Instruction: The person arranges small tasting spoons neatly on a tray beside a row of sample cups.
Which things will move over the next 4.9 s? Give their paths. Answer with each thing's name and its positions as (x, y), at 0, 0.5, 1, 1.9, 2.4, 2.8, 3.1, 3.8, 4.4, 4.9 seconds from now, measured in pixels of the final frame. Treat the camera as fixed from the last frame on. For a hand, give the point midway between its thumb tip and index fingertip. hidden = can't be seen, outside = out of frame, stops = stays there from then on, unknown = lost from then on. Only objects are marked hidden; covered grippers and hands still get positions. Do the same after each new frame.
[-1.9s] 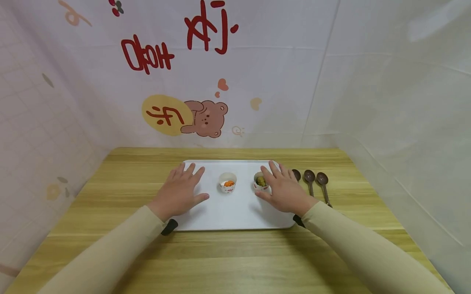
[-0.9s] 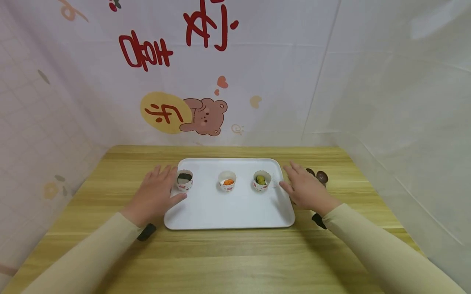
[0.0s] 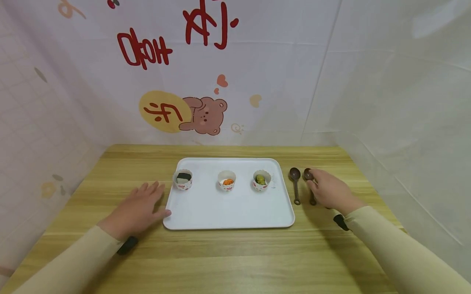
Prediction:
brown plastic spoon: (325, 184) (325, 184) (325, 184) (322, 186) (320, 185) (318, 184) (317, 180) (306, 173) (290, 171) (271, 170)
right hand: (311, 184) (318, 184) (329, 199) (330, 203) (328, 203) (326, 199) (325, 195) (313, 189) (297, 185) (279, 186)

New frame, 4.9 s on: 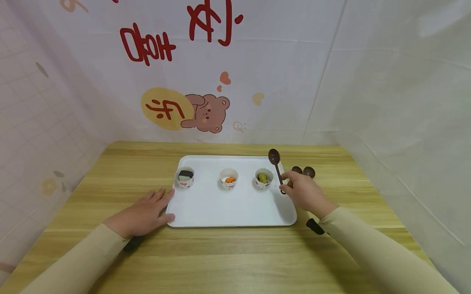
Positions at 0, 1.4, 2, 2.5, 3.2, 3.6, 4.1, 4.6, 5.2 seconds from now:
brown plastic spoon: (277, 168) (236, 174) (222, 177) (216, 180) (210, 183) (210, 185) stops
right hand: (282, 185) (238, 194) (225, 197) (218, 199) (213, 203) (212, 204) stops

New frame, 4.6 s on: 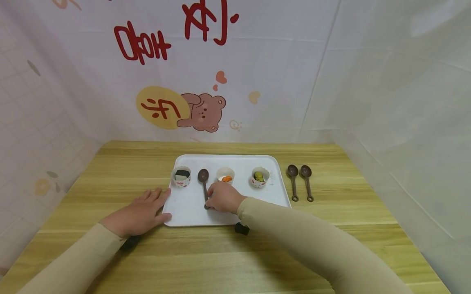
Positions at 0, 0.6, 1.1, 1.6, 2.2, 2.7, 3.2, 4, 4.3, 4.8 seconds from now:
right hand: (207, 204) (205, 204) (206, 203) (211, 201) (224, 187) (237, 178) (247, 175) (262, 174) (268, 173) (281, 172)

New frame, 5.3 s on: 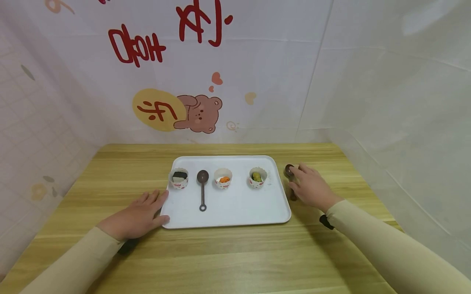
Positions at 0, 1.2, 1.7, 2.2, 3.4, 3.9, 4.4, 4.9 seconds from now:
brown plastic spoon: (305, 180) (305, 180) (305, 180) (304, 179) (303, 177) (302, 174) stops
right hand: (292, 176) (308, 189) (309, 193) (309, 197) (310, 190) (309, 187) stops

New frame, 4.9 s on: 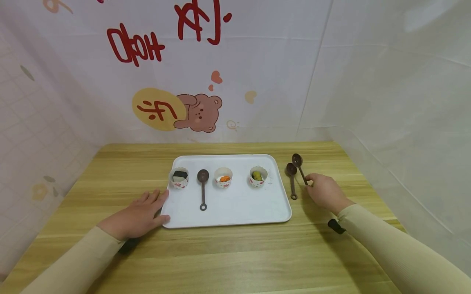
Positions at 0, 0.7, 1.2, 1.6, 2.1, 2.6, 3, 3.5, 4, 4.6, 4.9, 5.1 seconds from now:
brown plastic spoon: (301, 170) (295, 170) (289, 171) (282, 171) (275, 172) (268, 174) (261, 175) (251, 178) (244, 182) (242, 185) stops
right hand: (307, 185) (299, 184) (293, 184) (287, 186) (279, 190) (272, 192) (264, 194) (255, 197) (249, 201) (245, 202) stops

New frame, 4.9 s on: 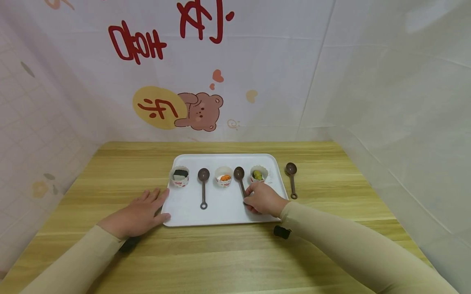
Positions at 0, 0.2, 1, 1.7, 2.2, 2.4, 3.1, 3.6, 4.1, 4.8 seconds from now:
right hand: (245, 201) (245, 201) (245, 203) (244, 204) (244, 204) (244, 204) (245, 203) (250, 200) (265, 188) (278, 177)

